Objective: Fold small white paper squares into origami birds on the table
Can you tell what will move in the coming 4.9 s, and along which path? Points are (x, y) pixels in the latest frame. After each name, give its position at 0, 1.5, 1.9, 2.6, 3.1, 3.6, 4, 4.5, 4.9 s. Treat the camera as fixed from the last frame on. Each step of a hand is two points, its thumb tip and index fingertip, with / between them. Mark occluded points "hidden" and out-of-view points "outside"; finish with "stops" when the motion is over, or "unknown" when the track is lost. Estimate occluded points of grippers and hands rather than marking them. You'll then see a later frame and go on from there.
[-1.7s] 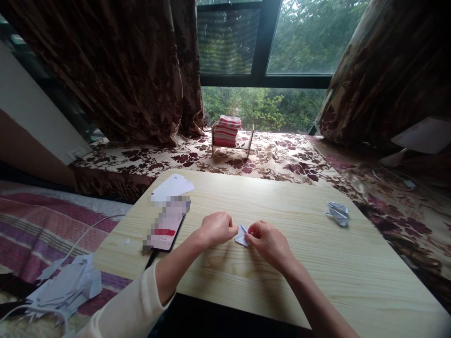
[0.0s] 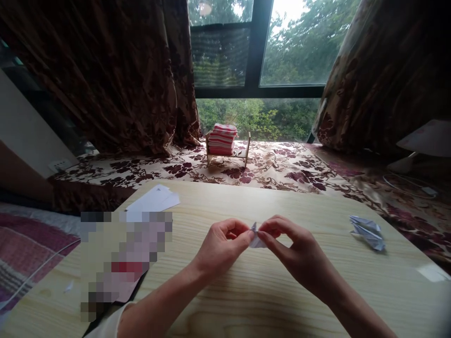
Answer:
small white origami paper bird: (256, 238) (247, 230) (249, 230) (252, 230) (250, 226) (252, 226) (250, 224) (254, 228) (251, 225)
left hand: (256, 232)/(255, 238) (242, 226)/(244, 234) (247, 229)/(248, 240) (252, 232)/(256, 236) (250, 232)/(252, 239) (252, 232)/(255, 233) (248, 229)/(251, 231) (256, 237)/(258, 235) (249, 232)/(251, 231)
right hand: (260, 233)/(260, 238) (256, 242)/(247, 240) (256, 240)/(250, 238) (258, 236)/(256, 236) (260, 234)/(257, 229) (257, 236)/(255, 237) (255, 240)/(250, 237) (256, 236)/(253, 238) (257, 230)/(260, 216)

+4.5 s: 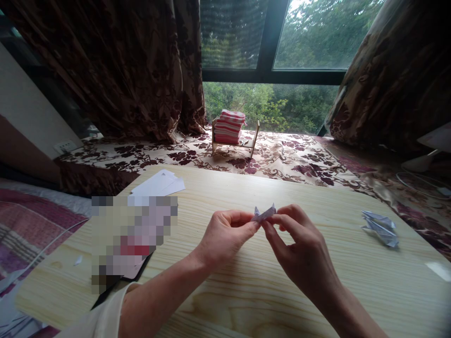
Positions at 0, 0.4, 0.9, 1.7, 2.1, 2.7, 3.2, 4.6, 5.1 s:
small white origami paper bird: (264, 215) (261, 212) (261, 207) (265, 207) (264, 208) (265, 209) (268, 222) (262, 230) (263, 231)
left hand: (267, 224)/(268, 222) (260, 219)/(261, 218) (262, 216)/(259, 214) (265, 222)/(261, 228) (267, 222)/(264, 232) (264, 221)/(262, 227) (260, 229)/(262, 236) (263, 224)/(258, 242) (260, 230)/(264, 237)
right hand: (266, 223)/(263, 225) (268, 217)/(270, 203) (262, 218)/(258, 220) (267, 218)/(267, 221) (264, 216)/(263, 220) (268, 214)/(268, 227) (270, 226)/(264, 205) (269, 228)/(258, 224) (269, 229)/(258, 226)

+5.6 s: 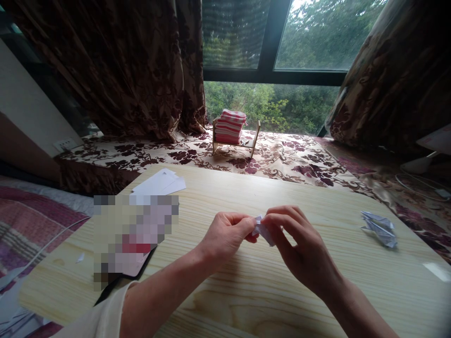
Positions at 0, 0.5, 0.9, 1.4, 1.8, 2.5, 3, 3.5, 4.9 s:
small white origami paper bird: (264, 230) (265, 224) (265, 227) (270, 225) (267, 219) (262, 213) (262, 216) (260, 212) (263, 224)
left hand: (260, 220)/(260, 238) (258, 220)/(271, 231) (263, 222)/(266, 230) (261, 217)/(264, 214) (265, 220)/(266, 227) (263, 219)/(262, 223) (267, 224)/(263, 228) (267, 225)/(257, 230) (270, 225)/(265, 231)
right hand: (272, 228)/(263, 225) (266, 224)/(268, 227) (268, 223)/(268, 231) (279, 215)/(276, 225) (289, 211)/(283, 203) (270, 225)/(264, 225) (268, 223)/(265, 226) (269, 219)/(274, 217) (272, 218)/(271, 219)

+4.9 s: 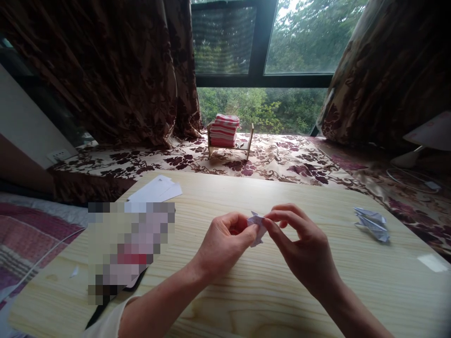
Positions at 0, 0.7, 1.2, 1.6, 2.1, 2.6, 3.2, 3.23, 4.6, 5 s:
small white origami paper bird: (257, 227) (258, 235) (257, 233) (254, 238) (255, 242) (254, 242) (254, 240) (255, 240) (254, 237) (262, 214)
left hand: (263, 227)/(259, 234) (259, 225)/(261, 236) (263, 230)/(268, 240) (260, 227)/(258, 245) (259, 231)/(258, 251) (257, 229)/(255, 251) (257, 227)/(258, 249) (257, 227)/(259, 249) (253, 229)/(256, 238) (255, 227)/(249, 217)
right hand: (266, 221)/(264, 222) (266, 227)/(262, 224) (265, 225)/(263, 224) (265, 227)/(257, 225) (265, 228)/(255, 227) (263, 231)/(254, 228) (264, 232)/(251, 226) (265, 232)/(251, 227) (259, 233)/(257, 237) (275, 209)/(270, 213)

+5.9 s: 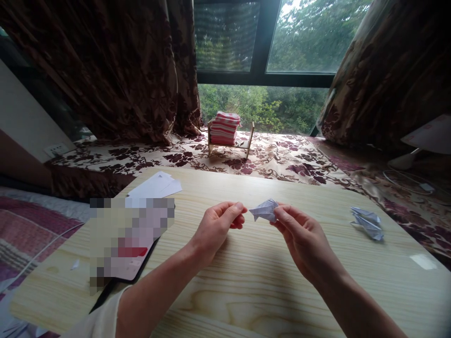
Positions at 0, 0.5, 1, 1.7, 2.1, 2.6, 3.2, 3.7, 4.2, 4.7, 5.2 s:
small white origami paper bird: (264, 210) (262, 206) (254, 207) (259, 220) (258, 223) (260, 221) (259, 224) (264, 226) (259, 223) (258, 226) (258, 219)
left hand: (244, 204)/(250, 213) (251, 220)/(249, 212) (245, 211)/(245, 208) (249, 221)/(258, 222) (245, 220)/(256, 221) (253, 223)/(259, 224) (256, 224)/(258, 230) (247, 220)/(255, 221) (254, 222)/(255, 224) (253, 225)/(257, 228) (254, 215)/(254, 218)
right hand: (275, 208)/(270, 214) (274, 209)/(270, 208) (272, 208)/(266, 204) (266, 222)/(258, 217) (259, 229)/(255, 220) (263, 223)/(259, 219) (262, 223)/(258, 222) (270, 215)/(262, 225) (269, 216)/(259, 220) (261, 225)/(260, 227) (279, 208)/(272, 204)

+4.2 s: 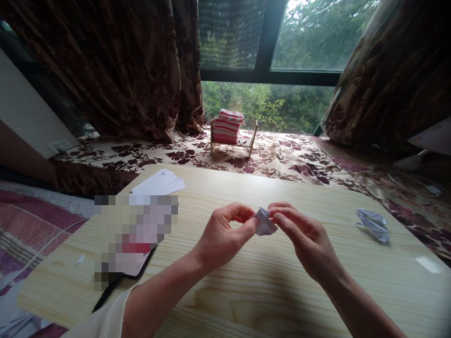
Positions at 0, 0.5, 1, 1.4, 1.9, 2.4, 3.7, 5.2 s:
small white origami paper bird: (265, 223) (264, 225) (264, 218) (264, 215) (271, 216) (270, 218) (427, 259) (366, 225)
left hand: (260, 221)/(261, 223) (259, 224)/(263, 227) (260, 214)/(259, 217) (261, 214)/(262, 216) (255, 212)/(256, 213) (260, 218)/(261, 220) (269, 223)/(261, 220) (263, 224)/(258, 223)
right hand: (275, 215)/(265, 219) (268, 224)/(266, 226) (286, 207)/(278, 204) (273, 214)/(271, 213) (279, 211)/(273, 212) (276, 212)/(272, 213) outside/(426, 252) (367, 226)/(368, 225)

